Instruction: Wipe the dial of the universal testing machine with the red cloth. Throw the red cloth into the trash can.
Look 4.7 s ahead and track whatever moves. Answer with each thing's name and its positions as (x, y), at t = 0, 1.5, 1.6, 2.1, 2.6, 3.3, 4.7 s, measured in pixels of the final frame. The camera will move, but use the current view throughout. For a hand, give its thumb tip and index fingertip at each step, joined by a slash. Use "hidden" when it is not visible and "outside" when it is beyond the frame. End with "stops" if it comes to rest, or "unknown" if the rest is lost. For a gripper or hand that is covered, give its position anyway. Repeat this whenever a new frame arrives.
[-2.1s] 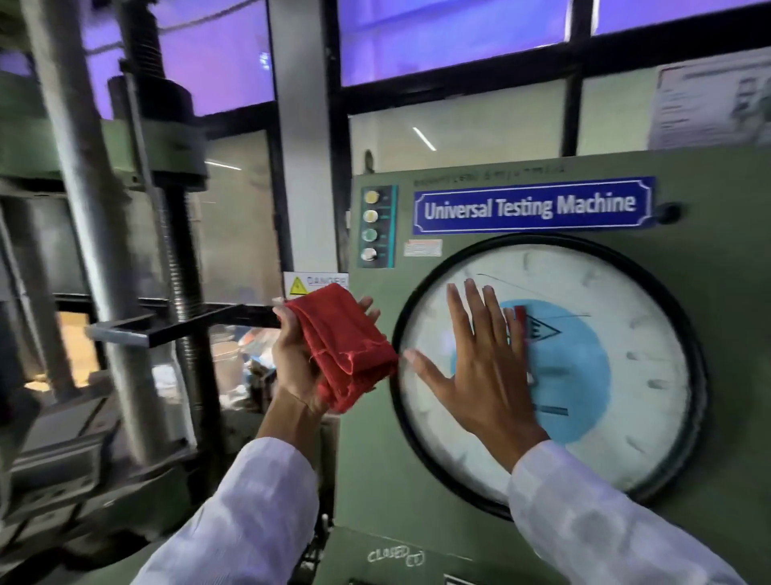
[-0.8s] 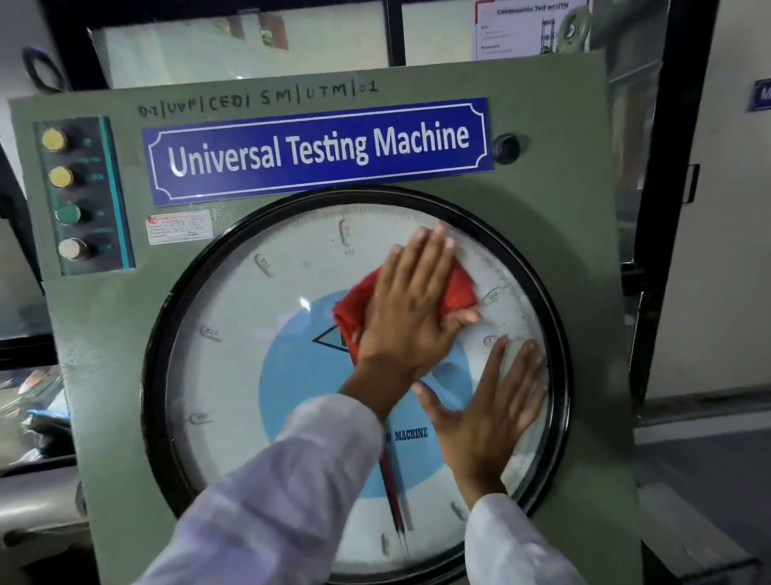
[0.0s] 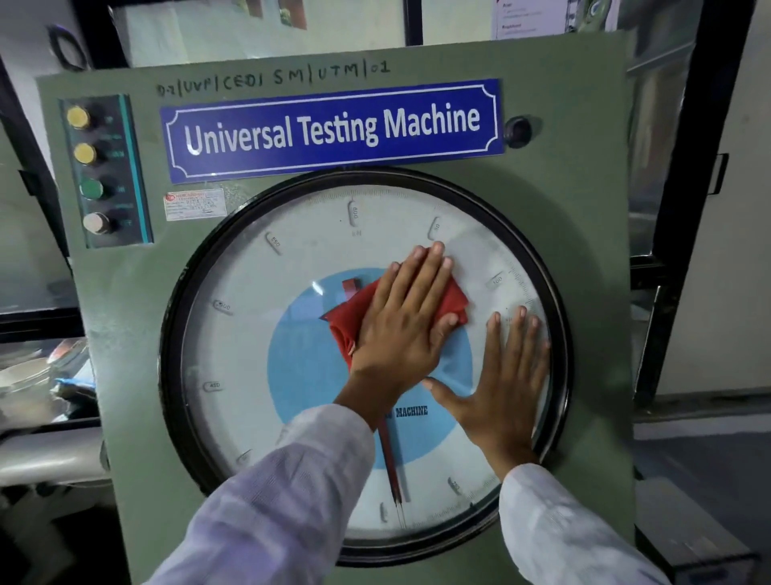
red cloth: (392, 314) (292, 212) (363, 202) (359, 200) (268, 229) outside hidden
left hand: (445, 312)/(434, 258) (335, 168)/(313, 171) (430, 182)/(410, 182) (407, 188)/(384, 142) (285, 228)/(267, 145) outside unknown
right hand: (429, 370)/(504, 318) (429, 368)/(498, 315) (428, 369)/(497, 316) (434, 370)/(500, 315) (432, 373)/(497, 315) (92, 421)/(141, 304) unknown

